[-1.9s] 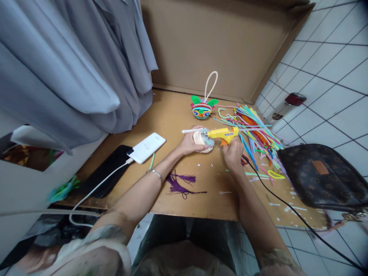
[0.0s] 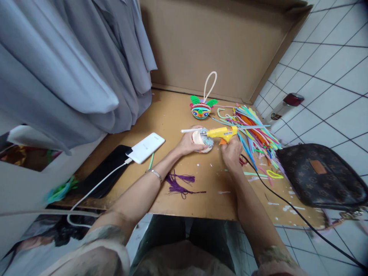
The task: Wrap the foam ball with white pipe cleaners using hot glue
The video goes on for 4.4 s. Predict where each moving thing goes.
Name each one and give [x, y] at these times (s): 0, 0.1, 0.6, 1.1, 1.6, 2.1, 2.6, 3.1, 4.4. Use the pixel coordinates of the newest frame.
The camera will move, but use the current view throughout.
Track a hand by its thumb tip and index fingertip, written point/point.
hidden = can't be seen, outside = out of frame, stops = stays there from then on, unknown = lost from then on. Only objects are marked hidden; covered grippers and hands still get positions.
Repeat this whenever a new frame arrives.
yellow hot glue gun: [223, 133] [223, 133] [223, 132] [223, 132] [224, 132] [225, 132] [223, 132] [232, 132] [234, 144]
white pipe cleaner: [190, 130] [189, 130] [190, 130] [189, 130] [191, 131] [189, 131] [190, 131] [188, 130] [223, 152]
right hand: [226, 142]/[227, 138] [226, 142]/[227, 138] [225, 141]/[226, 137] [224, 140]/[225, 137] [225, 140]/[228, 136] [225, 140]/[228, 136] [224, 141]/[225, 137] [230, 139]/[232, 135] [213, 143]/[205, 139]

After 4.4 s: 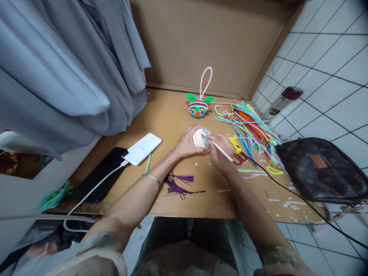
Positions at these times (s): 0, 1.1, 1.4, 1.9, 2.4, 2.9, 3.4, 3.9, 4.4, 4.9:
white pipe cleaner: [221, 150] [213, 155] [213, 155] [214, 154] [212, 156] [210, 158] [211, 157] [210, 159] [206, 163] [204, 168]
left hand: [205, 149]/[204, 129] [203, 147]/[202, 128] [203, 147]/[202, 128] [203, 149]/[202, 128] [196, 134]/[200, 128] [198, 134]/[199, 129] [197, 141]/[199, 129] [198, 141]/[199, 129] [198, 142]/[200, 130] [200, 146]/[202, 133]
right hand: [211, 141]/[203, 137] [205, 143]/[200, 142] [204, 143]/[200, 143] [204, 144]/[199, 143] [203, 145]/[198, 143] [201, 146]/[197, 146] [202, 145]/[197, 145] [201, 146]/[197, 146] [197, 147]/[201, 138] [193, 150]/[201, 130]

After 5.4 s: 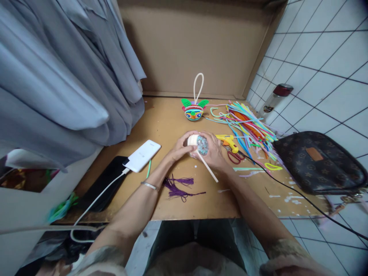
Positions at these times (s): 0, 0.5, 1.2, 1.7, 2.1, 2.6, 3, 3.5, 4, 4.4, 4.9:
white pipe cleaner: [207, 166] [201, 171] [203, 171] [204, 169] [199, 166] [199, 164] [200, 159] [212, 153] [193, 136] [179, 123] [178, 129]
left hand: [197, 148]/[198, 135] [198, 150]/[200, 136] [199, 150]/[201, 135] [198, 147]/[198, 133] [195, 143]/[195, 132] [198, 141]/[194, 137] [197, 140]/[199, 139] [208, 162]/[203, 135] unknown
right hand: [195, 152]/[198, 135] [205, 136]/[202, 136] [203, 134]/[201, 137] [212, 136]/[212, 131] [203, 136]/[199, 130] [200, 137]/[196, 127] [202, 136]/[199, 127] [207, 131]/[203, 127] [215, 128]/[207, 124] [211, 136]/[209, 131] [223, 142]/[223, 137]

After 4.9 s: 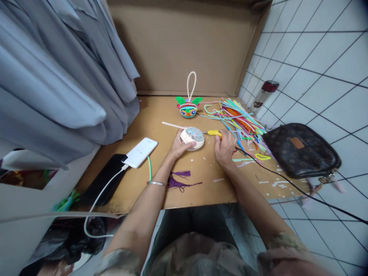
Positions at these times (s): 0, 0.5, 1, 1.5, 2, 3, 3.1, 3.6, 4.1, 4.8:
foam ball partly wrapped in white: [193, 139] [191, 131] [191, 128] [191, 128] [192, 129] stops
yellow hot glue gun: [217, 134] [220, 133] [222, 117] [219, 116] [213, 119] stops
white pipe cleaner: [173, 125] [173, 116] [177, 115] [180, 116] [183, 117] [187, 119] stops
left hand: [196, 143]/[188, 129] [194, 133]/[187, 123] [195, 132]/[188, 120] [197, 133]/[189, 120] unknown
right hand: [216, 136]/[216, 131] [216, 136]/[225, 136] [220, 122]/[225, 123] [217, 122]/[220, 122] [212, 125]/[215, 123] stops

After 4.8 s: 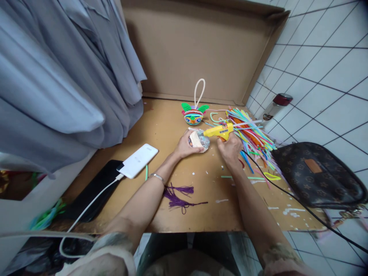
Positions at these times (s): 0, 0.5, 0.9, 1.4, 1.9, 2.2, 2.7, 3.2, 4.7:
yellow hot glue gun: [221, 131] [220, 131] [220, 131] [220, 131] [222, 130] [224, 131] [224, 139] [231, 146] [231, 146]
white pipe cleaner: [193, 129] [193, 129] [193, 129] [193, 129] [193, 129] [192, 128] [193, 129] hidden [212, 143]
right hand: [220, 138]/[223, 136] [220, 138]/[224, 137] [220, 138]/[223, 136] [221, 138]/[223, 136] [219, 137]/[223, 135] [219, 136]/[226, 136] [222, 143]/[229, 143] [204, 141]/[205, 130] [205, 141]/[203, 143]

